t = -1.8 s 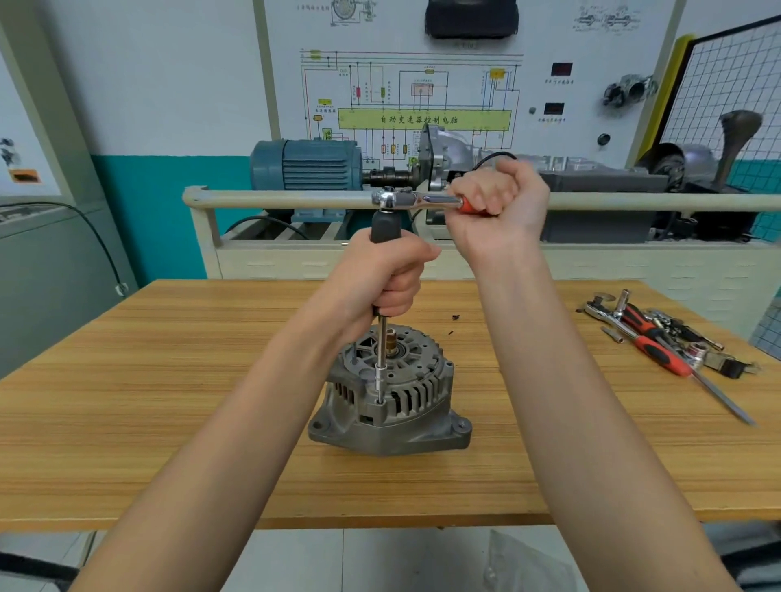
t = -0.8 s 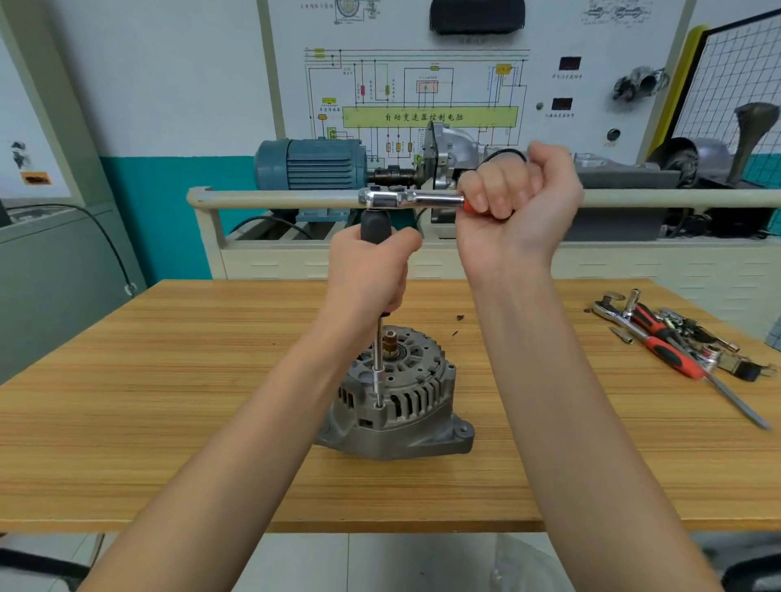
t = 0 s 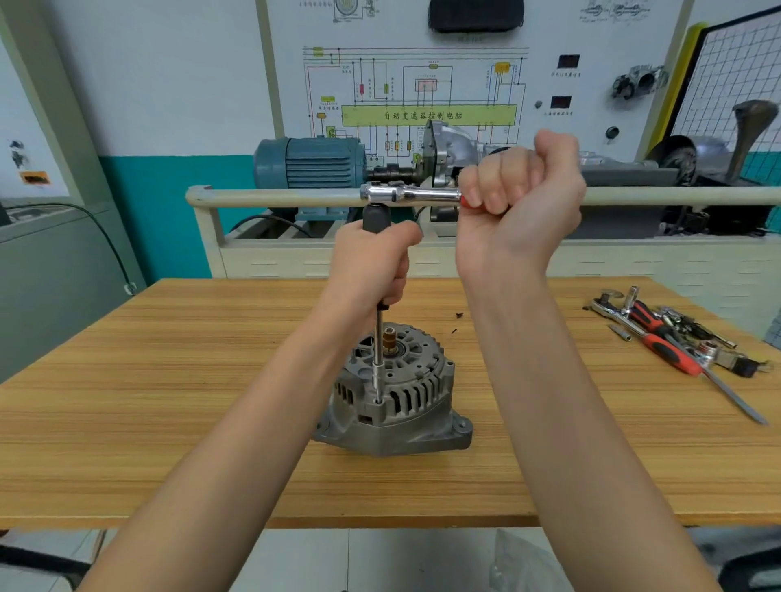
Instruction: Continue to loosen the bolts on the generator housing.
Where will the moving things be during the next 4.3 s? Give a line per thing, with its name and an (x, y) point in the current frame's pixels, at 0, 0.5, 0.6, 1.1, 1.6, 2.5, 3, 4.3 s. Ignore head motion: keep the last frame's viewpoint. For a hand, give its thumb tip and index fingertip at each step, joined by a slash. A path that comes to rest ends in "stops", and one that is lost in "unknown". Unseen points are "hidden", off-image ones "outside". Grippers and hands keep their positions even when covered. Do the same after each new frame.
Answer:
left hand: (417, 240)/(387, 248) (431, 248)/(395, 265) (445, 249)/(391, 270) (413, 245)/(392, 250) (414, 243)/(384, 248) (406, 240)/(381, 248) (431, 243)/(395, 259) (408, 245)/(390, 250)
right hand: (512, 137)/(535, 184) (491, 146)/(527, 188) (484, 155)/(514, 195) (521, 124)/(537, 188) (505, 141)/(534, 189) (508, 129)/(527, 184) (487, 146)/(522, 186) (522, 130)/(539, 195)

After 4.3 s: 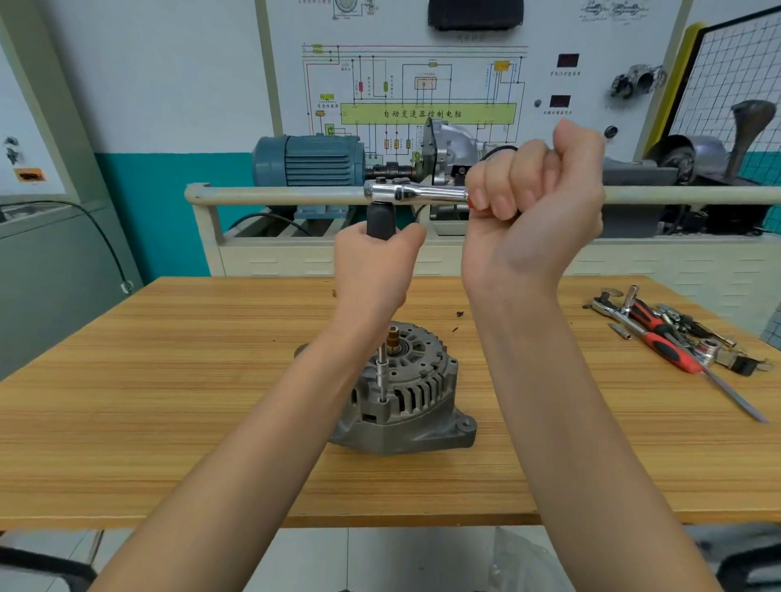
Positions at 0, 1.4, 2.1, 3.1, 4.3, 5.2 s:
left hand: (414, 242)/(395, 247) (437, 241)/(387, 260) (445, 246)/(404, 264) (438, 244)/(380, 263) (416, 245)/(394, 248) (427, 252)/(401, 255)
right hand: (532, 126)/(550, 191) (481, 144)/(516, 185) (493, 143)/(530, 185) (488, 141)/(524, 182) (517, 104)/(526, 170) (530, 109)/(554, 173)

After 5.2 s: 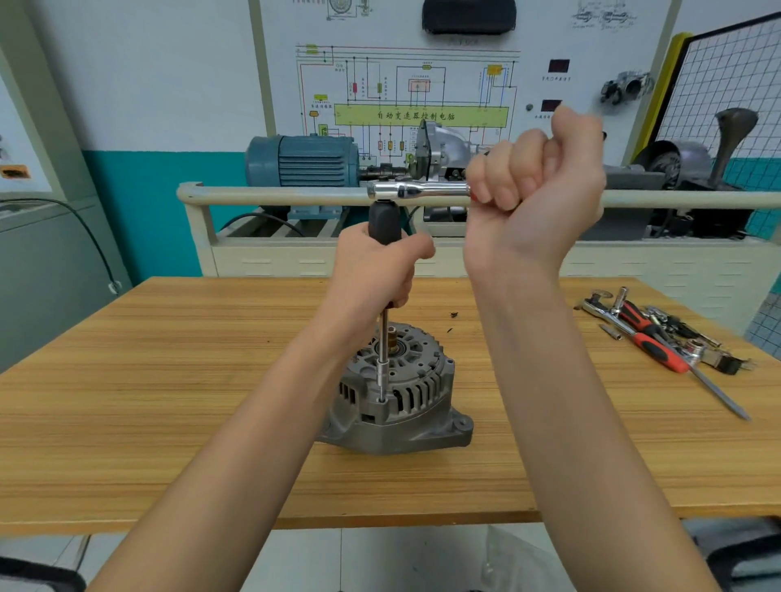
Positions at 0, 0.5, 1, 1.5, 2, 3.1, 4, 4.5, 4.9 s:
left hand: (426, 253)/(401, 256) (419, 250)/(394, 255) (441, 258)/(397, 273) (419, 254)/(401, 255) (446, 252)/(393, 267) (421, 234)/(402, 244) (432, 246)/(404, 254) (429, 246)/(406, 255) (447, 260)/(402, 272)
right hand: (530, 114)/(554, 177) (529, 129)/(555, 189) (499, 136)/(536, 178) (534, 119)/(533, 182) (504, 146)/(541, 192) (532, 114)/(541, 174) (539, 113)/(562, 178) (534, 133)/(565, 192) (518, 136)/(560, 181)

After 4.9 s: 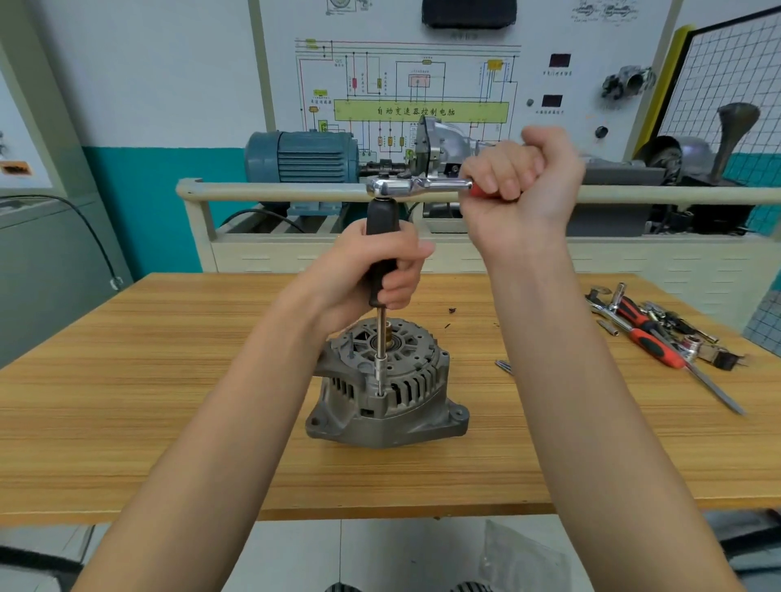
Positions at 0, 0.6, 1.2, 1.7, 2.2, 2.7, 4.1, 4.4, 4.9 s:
left hand: (439, 254)/(394, 267) (418, 247)/(396, 251) (412, 236)/(391, 243) (444, 260)/(397, 278) (424, 251)/(397, 253) (429, 239)/(395, 250) (441, 249)/(391, 265) (411, 233)/(387, 241) (435, 247)/(393, 260)
right hand: (509, 131)/(549, 176) (533, 109)/(552, 183) (526, 113)/(547, 185) (489, 137)/(526, 179) (527, 107)/(547, 175) (527, 133)/(557, 190) (499, 143)/(533, 185) (519, 129)/(539, 192) (497, 137)/(537, 177)

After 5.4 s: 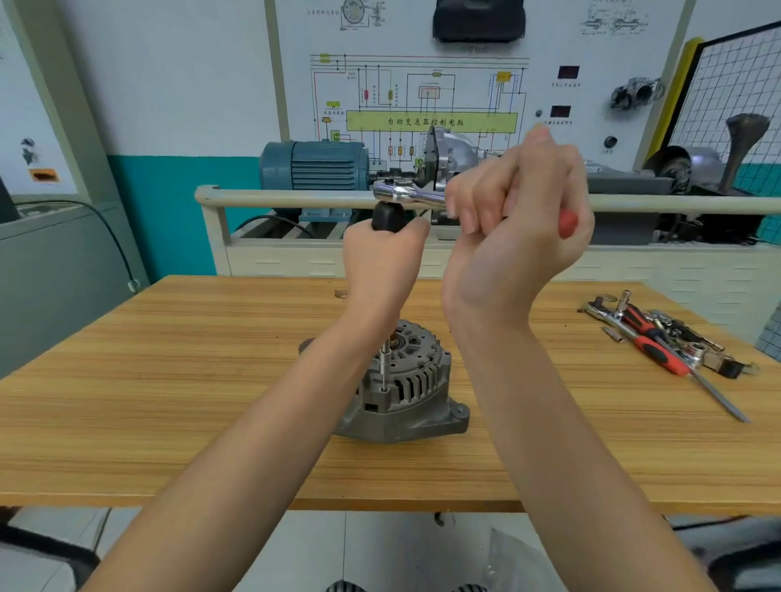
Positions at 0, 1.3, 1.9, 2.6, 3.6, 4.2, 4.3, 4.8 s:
left hand: (417, 235)/(394, 242) (438, 242)/(395, 258) (433, 248)/(403, 252) (432, 248)/(406, 251) (442, 262)/(400, 271) (415, 242)/(394, 245) (429, 247)/(396, 253) (428, 241)/(376, 258)
right hand: (514, 135)/(520, 183) (502, 151)/(536, 189) (521, 135)/(542, 187) (522, 128)/(541, 183) (493, 143)/(530, 183) (507, 129)/(518, 190) (507, 138)/(533, 190) (503, 129)/(523, 166)

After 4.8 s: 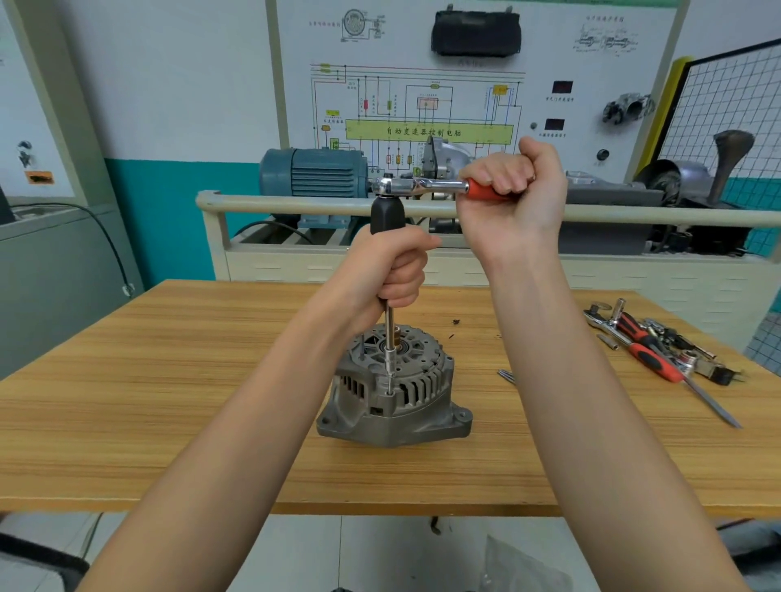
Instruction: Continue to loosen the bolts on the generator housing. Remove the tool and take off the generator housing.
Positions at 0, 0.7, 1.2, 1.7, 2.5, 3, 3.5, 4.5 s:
red-handled ratchet wrench with black socket extension: (387, 211) (309, 191) (356, 297) (364, 302) (357, 294) (352, 290) (357, 252) (479, 284)
long steel bolt: hidden (394, 391) (380, 383) (390, 377) (512, 378) stops
left hand: (435, 247)/(387, 264) (351, 216)/(330, 226) (380, 319)/(340, 322) (382, 319)/(348, 323) (372, 309)/(345, 319) (371, 308)/(337, 311) (370, 282)/(365, 277) (448, 288)/(450, 282)
right hand: (508, 142)/(528, 178) (382, 216)/(371, 217) (366, 379)/(377, 378) (382, 357)/(374, 353) (508, 373)/(513, 368) (510, 382)/(513, 378) (406, 276)/(401, 272) (516, 313)/(510, 320)

